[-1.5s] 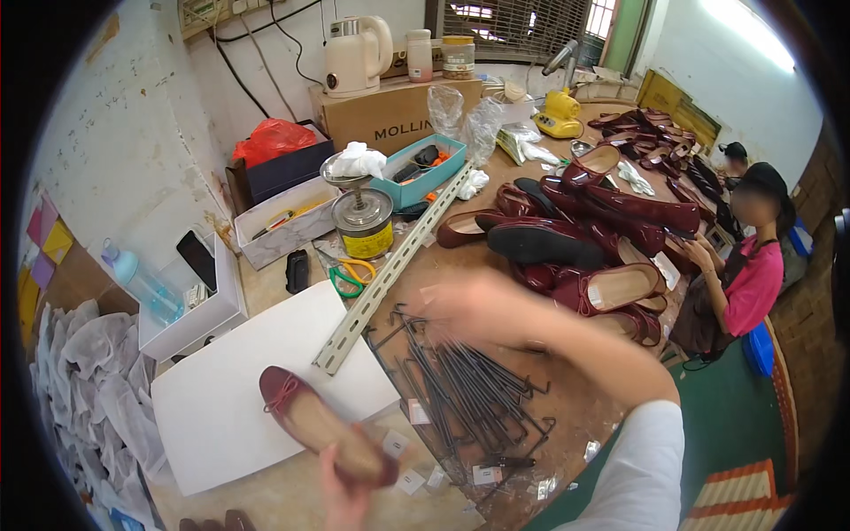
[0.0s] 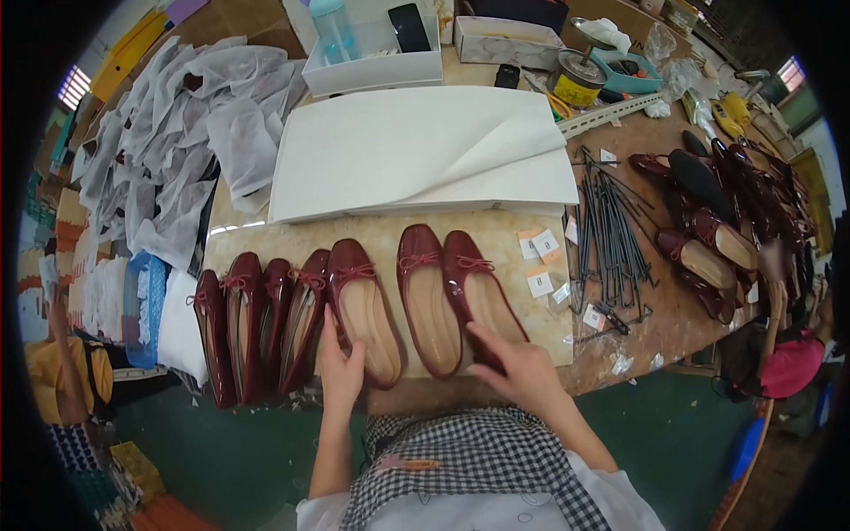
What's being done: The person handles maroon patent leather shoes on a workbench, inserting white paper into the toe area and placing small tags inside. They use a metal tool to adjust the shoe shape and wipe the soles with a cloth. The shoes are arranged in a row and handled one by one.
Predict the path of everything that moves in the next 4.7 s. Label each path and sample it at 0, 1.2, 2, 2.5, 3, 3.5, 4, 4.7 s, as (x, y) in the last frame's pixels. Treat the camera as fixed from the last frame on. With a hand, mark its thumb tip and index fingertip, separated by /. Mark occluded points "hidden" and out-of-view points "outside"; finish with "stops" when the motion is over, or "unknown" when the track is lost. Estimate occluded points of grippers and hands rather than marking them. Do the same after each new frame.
maroon patent ballet flat: (363, 313) (354, 333) (355, 338) (365, 296) (398, 315) (396, 307) (374, 306) (390, 303)
maroon patent ballet flat: (428, 300) (421, 317) (429, 318) (432, 334) (457, 359) (458, 354) (427, 319) (431, 277)
maroon patent ballet flat: (482, 295) (554, 322) (505, 309) (502, 341) stops
white tissue paper sheet: (422, 149) (422, 149) (422, 149) (422, 149) (422, 149) (422, 149) (422, 149) (463, 193)
left hand: (362, 341)/(330, 308) (389, 333)/(406, 317) (396, 333)/(402, 310) (394, 337)/(388, 305) (422, 363)/(420, 324) (416, 359)/(414, 319) (399, 326)/(395, 299) (505, 261)/(498, 251)
right hand: (479, 363)/(474, 333) (554, 331)/(517, 329) (526, 325)/(526, 303) (455, 322)/(483, 232) (484, 263)/(485, 262) (491, 273)/(487, 263) (519, 307)/(518, 288) (556, 311)/(568, 275)

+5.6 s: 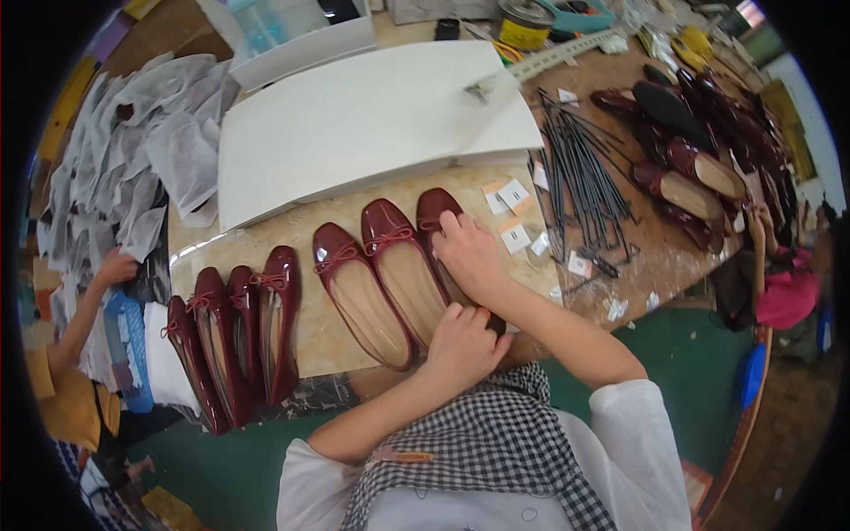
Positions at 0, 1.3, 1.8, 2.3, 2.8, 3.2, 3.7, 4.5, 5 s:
maroon patent ballet flat: (361, 295) (361, 295) (361, 295) (361, 295) (361, 295) (361, 295) (348, 272) (354, 291) (336, 263)
maroon patent ballet flat: (405, 272) (405, 272) (396, 256) (398, 266) stops
white tissue paper sheet: (379, 130) (416, 289) (379, 252) (393, 251) stops
white tissue paper sheet: hidden hidden (356, 124) (356, 124) (453, 277) (361, 344) (340, 263) (343, 279) (328, 249)
black plastic shoe support rod: hidden hidden hidden hidden hidden hidden hidden (571, 164) (414, 250)
left hand: (506, 339)/(485, 337) (417, 269)/(397, 228) (474, 346)/(458, 345) (420, 176)/(408, 151) (514, 383)/(511, 366) (344, 305)/(335, 269) (429, 352)/(418, 350) (336, 323)/(323, 291) (301, 303)/(330, 272)
right hand: (446, 249)/(444, 240) (478, 302)/(480, 219) (395, 254)/(393, 250) (423, 257)/(414, 216) (512, 244)/(474, 230) (394, 347)/(363, 303) (335, 274)/(335, 268) (570, 190)/(574, 191) (459, 292)/(460, 267)

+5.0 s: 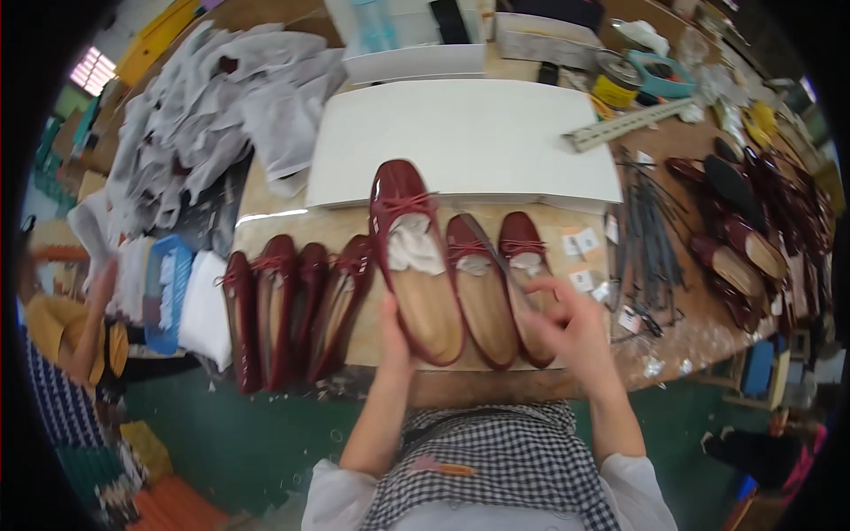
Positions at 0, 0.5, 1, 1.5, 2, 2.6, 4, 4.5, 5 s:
maroon patent ballet flat: (416, 263) (407, 275) (385, 302) (382, 313) (382, 313) (382, 313) (382, 313) (380, 311) (233, 246)
maroon patent ballet flat: (481, 289) (481, 289) (481, 289) (470, 292) (445, 272) (452, 286) (436, 308) (442, 292) (246, 233)
maroon patent ballet flat: (529, 279) (529, 279) (529, 279) (529, 279) (529, 279) (529, 279) (501, 291) (471, 331) (255, 250)
white tissue paper sheet: (474, 264) (474, 264) (474, 264) (466, 258) (442, 242) hidden hidden hidden hidden
white tissue paper sheet: (413, 247) (409, 255) (399, 299) (389, 292) (389, 292) (389, 292) (389, 292) hidden hidden
black plastic shoe support rod: (502, 265) (427, 270) (387, 332) (385, 327) (385, 327) (385, 327) (385, 327) hidden hidden
black plastic shoe support rod: hidden hidden (631, 248) (621, 231) (466, 266) hidden (433, 317) hidden hidden
black plastic shoe support rod: hidden hidden hidden hidden hidden (651, 250) (512, 289) (467, 340) hidden
left hand: (377, 290)/(408, 269) (385, 326)/(397, 277) (367, 322)/(335, 291) (432, 303)/(464, 303) (415, 297)/(433, 271) (480, 322)/(458, 270) (486, 330)/(477, 287) (442, 335)/(442, 307) (234, 241)/(231, 225)
right hand: (531, 313)/(535, 291) (456, 313)/(452, 283) (626, 260)/(630, 263) (619, 264)/(625, 260) (490, 305)/(486, 281) (651, 253)/(658, 255) (511, 322)/(521, 298) (574, 329)/(568, 309) (580, 331)/(574, 310)

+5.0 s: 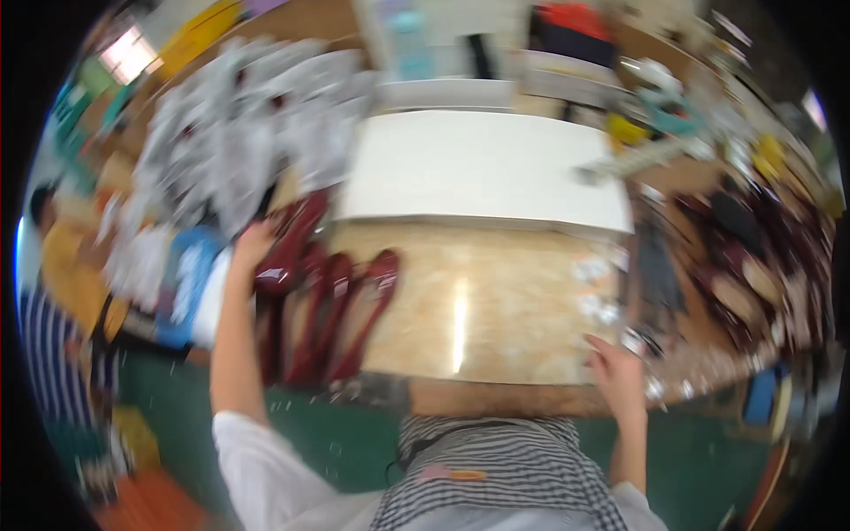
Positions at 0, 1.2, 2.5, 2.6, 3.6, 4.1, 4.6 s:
maroon patent ballet flat: (297, 246) (311, 235) stops
maroon ballet flat with tag: hidden (525, 302) (462, 302) stops
maroon ballet flat with tag: hidden (595, 270) (517, 294) stops
maroon ballet flat with tag: hidden (557, 318) (557, 318) (557, 318) (549, 303) (554, 307) (554, 307)
white tissue paper sheet: (485, 166) (485, 166) (507, 176) (516, 181) (538, 302) (556, 291) (556, 291)
left hand: (280, 234)/(279, 218) (509, 336)/(511, 306) (523, 211)/(517, 193) (546, 243)/(539, 224) (570, 395)/(557, 365) (560, 377)/(560, 320) (535, 314)/(580, 307)
right hand: (595, 355)/(592, 336) (591, 317)/(590, 286) (595, 326)/(612, 290) (603, 324)/(619, 291) (552, 314)/(551, 287) (569, 297)/(566, 268) (555, 361)/(537, 322)

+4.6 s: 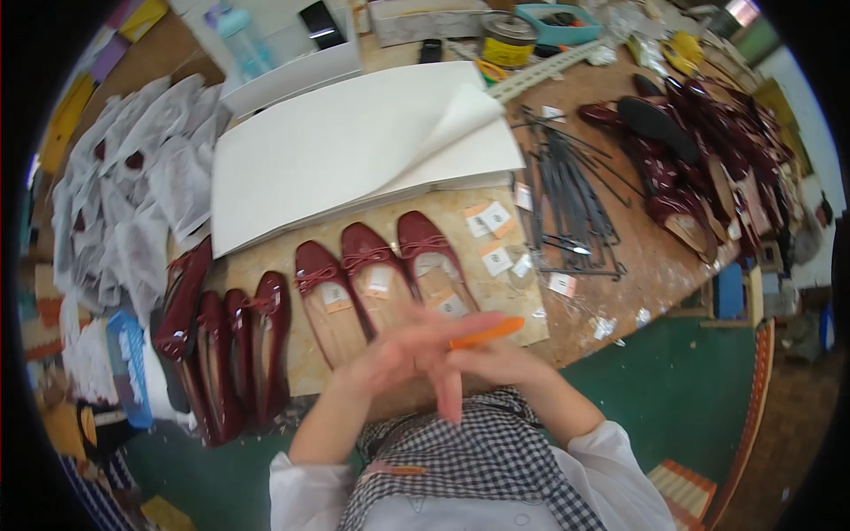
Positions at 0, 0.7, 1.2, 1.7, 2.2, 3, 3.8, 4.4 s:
maroon ballet flat with tag: (377, 276) (377, 276) (377, 276) (365, 289) (381, 300) stops
white tissue paper sheet: (359, 149) (513, 338) (448, 253) (376, 285) (376, 266) stops
white tissue paper sheet: hidden (325, 158) (325, 158) (325, 158) (326, 153) (351, 357) (327, 284) (336, 261)
left hand: (376, 336)/(449, 289) (486, 386)/(486, 370) (406, 295)/(386, 266) (466, 372)/(425, 334) (350, 161)/(331, 130) (327, 310)/(314, 273) (417, 365)/(368, 332) (303, 330)/(371, 311)
right hand: (443, 358)/(414, 314) (501, 305)/(470, 283) (435, 300)/(428, 258) (385, 286)/(374, 258) (432, 289)/(421, 258) (378, 348)/(346, 293) (326, 285)/(317, 241) (554, 189)/(566, 189)

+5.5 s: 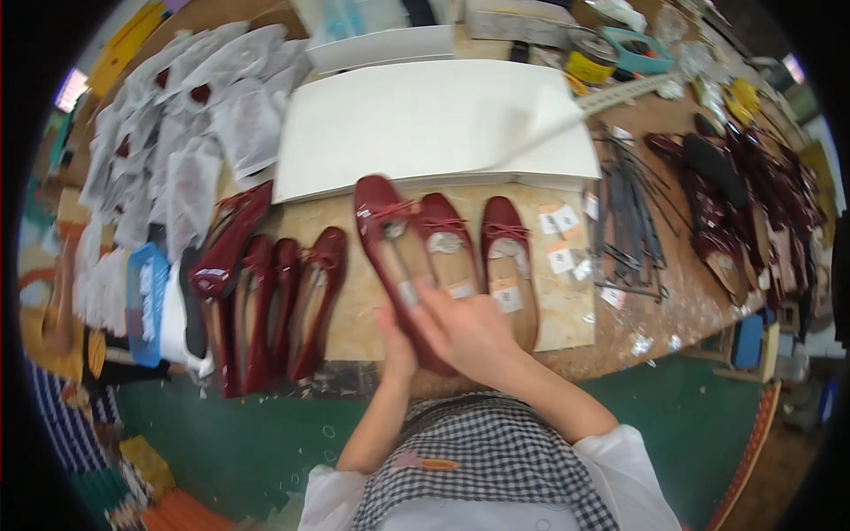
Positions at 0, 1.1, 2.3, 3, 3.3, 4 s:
maroon ballet flat with tag: (398, 265) (360, 297) (360, 297) (360, 297) (360, 297) (352, 294)
maroon ballet flat with tag: (449, 250) (424, 252) (437, 289) (437, 289) (437, 289) (407, 264)
maroon ballet flat with tag: (509, 269) (509, 269) (517, 282) (453, 246) (463, 252) (453, 305)
white tissue paper sheet: (506, 252) (506, 252) (506, 252) (452, 214) (466, 222) hidden
white tissue paper sheet: (445, 243) (411, 213) (426, 243) hidden hidden hidden
black plastic shoe support rod: (404, 269) (350, 308) (350, 308) (350, 308) (350, 308) (345, 316)
black plastic shoe support rod: hidden (554, 222) (417, 299) (417, 299) (417, 299) (414, 270)
black plastic shoe support rod: hidden hidden (635, 228) (501, 264) (491, 256) (449, 325)
left hand: (369, 307)/(396, 276) (373, 273)/(422, 256) (488, 301)/(476, 256) (424, 269)/(443, 247) (445, 286)/(447, 250) (429, 320)/(425, 288)
right hand: (420, 314)/(419, 282) (561, 265)/(559, 233) (633, 239)/(637, 243) (530, 307)/(527, 279) (512, 304)/(505, 283) (579, 290)/(568, 277)

